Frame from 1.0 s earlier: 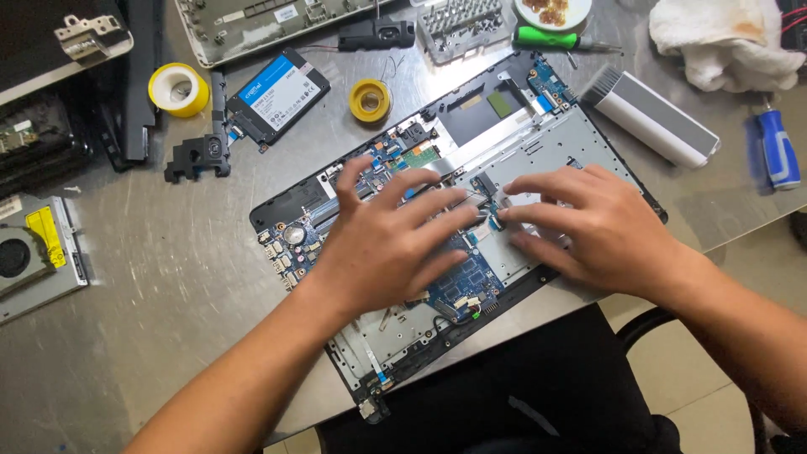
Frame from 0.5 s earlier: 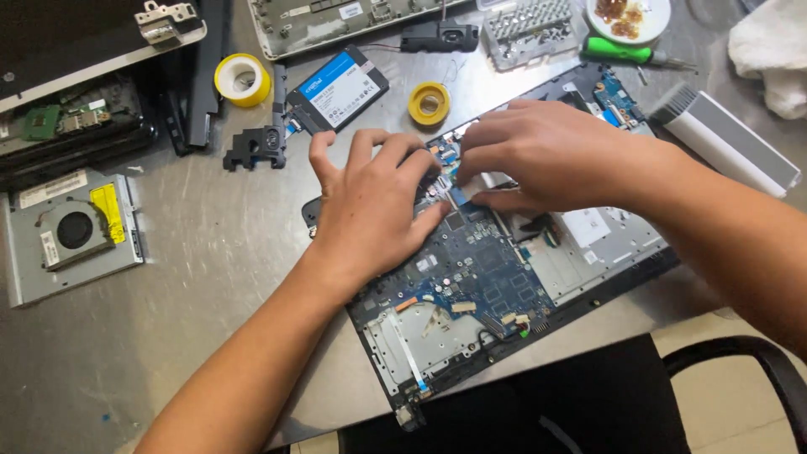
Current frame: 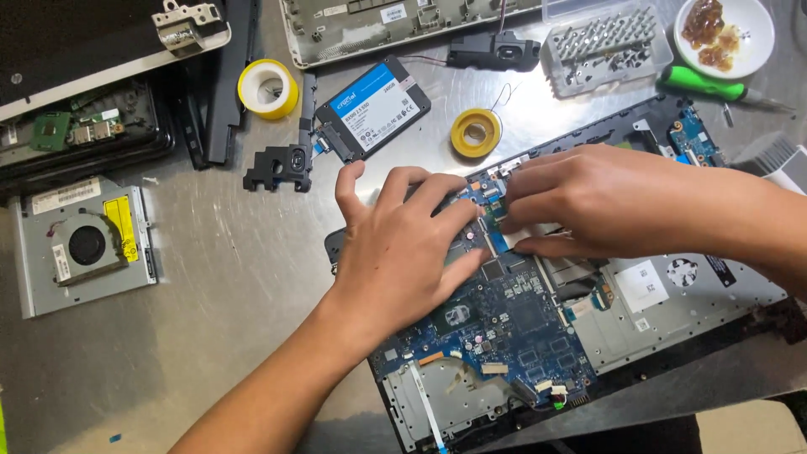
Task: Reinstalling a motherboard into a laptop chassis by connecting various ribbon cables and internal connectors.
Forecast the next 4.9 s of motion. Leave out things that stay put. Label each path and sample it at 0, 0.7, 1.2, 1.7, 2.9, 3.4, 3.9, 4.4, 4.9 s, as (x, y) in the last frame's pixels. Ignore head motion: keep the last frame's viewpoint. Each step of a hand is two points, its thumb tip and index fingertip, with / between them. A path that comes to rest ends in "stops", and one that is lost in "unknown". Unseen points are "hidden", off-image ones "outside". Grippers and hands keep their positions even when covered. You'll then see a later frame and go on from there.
left hand: (482, 255)/(475, 216) (485, 244)/(479, 212) (462, 238)/(454, 214) (460, 240)/(459, 201) (462, 238)/(469, 202) (462, 242)/(470, 204) (463, 240)/(470, 204) (468, 241)/(477, 211) (481, 228)/(486, 243)
right hand: (519, 252)/(514, 233) outside (805, 313)/outside (492, 225)/(484, 212) (508, 219)/(494, 207) (495, 238)/(486, 218) (489, 232)/(484, 216) (542, 244)/(528, 215) (536, 251)/(533, 227)

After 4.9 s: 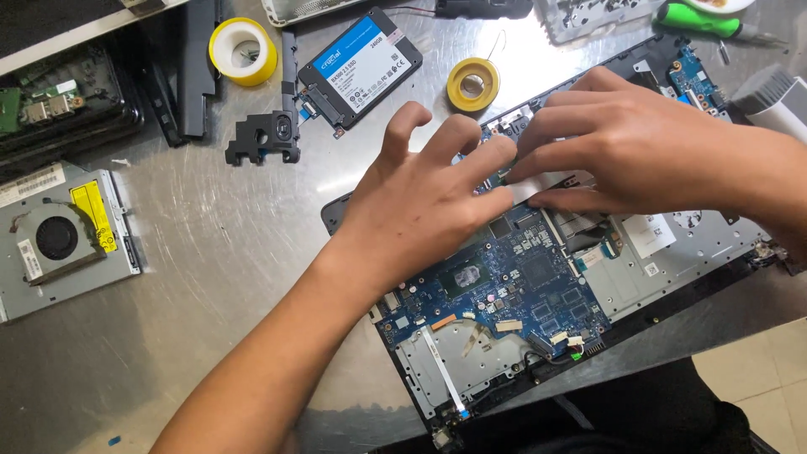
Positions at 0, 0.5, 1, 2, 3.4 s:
left hand: (482, 182)/(488, 198) (487, 213)/(469, 190) (487, 205)/(474, 206) (490, 208)/(483, 206) (351, 196)/(330, 189)
right hand: (537, 205)/(533, 180) (531, 206)/(515, 186) (527, 205)/(514, 191) (533, 201)/(512, 193) outside

